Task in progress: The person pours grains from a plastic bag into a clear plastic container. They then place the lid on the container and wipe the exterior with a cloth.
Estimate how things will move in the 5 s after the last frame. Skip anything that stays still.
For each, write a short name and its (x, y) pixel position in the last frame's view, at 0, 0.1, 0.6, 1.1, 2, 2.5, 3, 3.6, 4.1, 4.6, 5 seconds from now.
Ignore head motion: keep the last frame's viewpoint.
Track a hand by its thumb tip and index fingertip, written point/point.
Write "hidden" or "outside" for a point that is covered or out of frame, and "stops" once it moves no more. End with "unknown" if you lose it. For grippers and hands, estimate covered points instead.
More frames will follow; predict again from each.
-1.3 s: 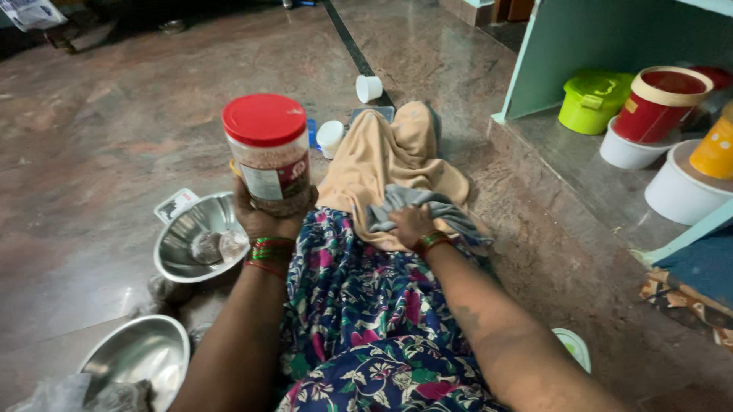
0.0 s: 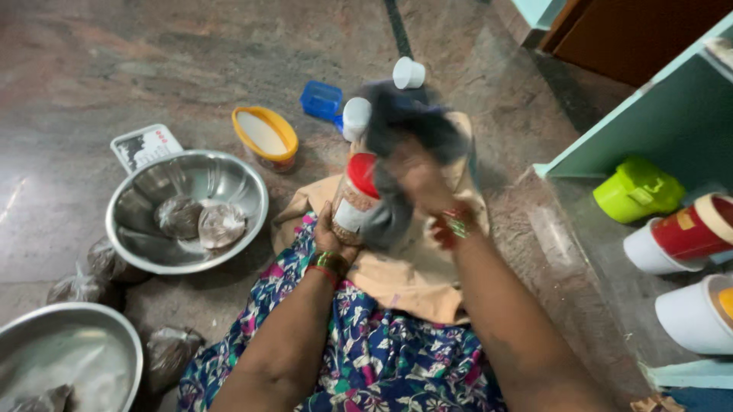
clear plastic jar with red lid: (357, 199) (350, 207) (362, 207) (361, 210) (365, 192) (360, 196) (353, 200) (349, 218) (353, 200) (366, 208) (357, 217)
grey and blue wiping cloth: (407, 143) (370, 176) (387, 208) (378, 194) (376, 210) (369, 230) (366, 231) (363, 231) (365, 230) (372, 253) (379, 229)
left hand: (325, 199)/(350, 190) (325, 204)/(346, 193) (331, 201)/(354, 193) (330, 204)/(351, 196) (366, 168)/(358, 163) (344, 170)/(345, 174) (341, 173)/(343, 174) (339, 191)/(333, 194) (368, 171)/(361, 177) (361, 175)/(363, 177) (358, 181)/(363, 169)
right hand: (396, 157)/(393, 137) (355, 175)/(347, 157) (390, 167)/(388, 160) (364, 152)/(360, 161) (385, 171)/(377, 167) (391, 184)/(377, 181) (383, 185)/(372, 186) (357, 188)/(352, 181) (400, 197)/(394, 185) (393, 208)/(378, 210) (374, 187)/(370, 174)

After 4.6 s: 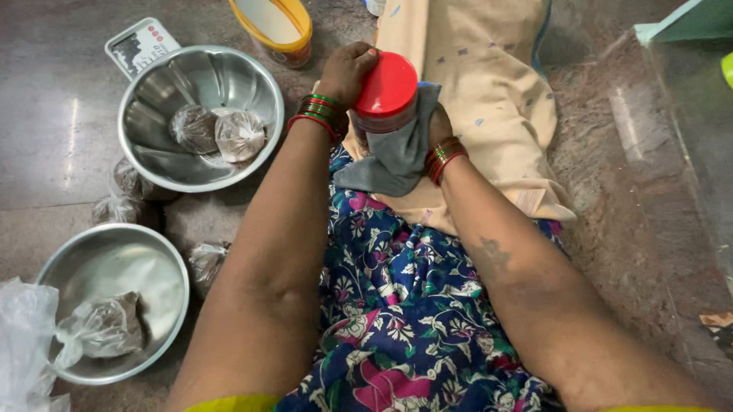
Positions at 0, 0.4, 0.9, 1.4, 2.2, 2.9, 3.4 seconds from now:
clear plastic jar with red lid: (384, 97) (372, 110) (375, 81) (352, 103) (366, 107) (385, 76) (369, 125)
grey and blue wiping cloth: (395, 151) (397, 122) (387, 135) (388, 117) (386, 142) (402, 132) (388, 149)
left hand: (373, 53)/(376, 56) (370, 63)/(375, 45) (352, 33)/(351, 49) (341, 66)/(346, 73) (356, 51)/(345, 28) (430, 94)/(362, 41) (374, 158)/(345, 88)
right hand: (417, 94)/(401, 98) (387, 67)/(382, 49) (415, 91)/(396, 90) (388, 54)/(372, 56) (371, 70)/(368, 59) (394, 68)/(381, 67) (381, 92)/(366, 88)

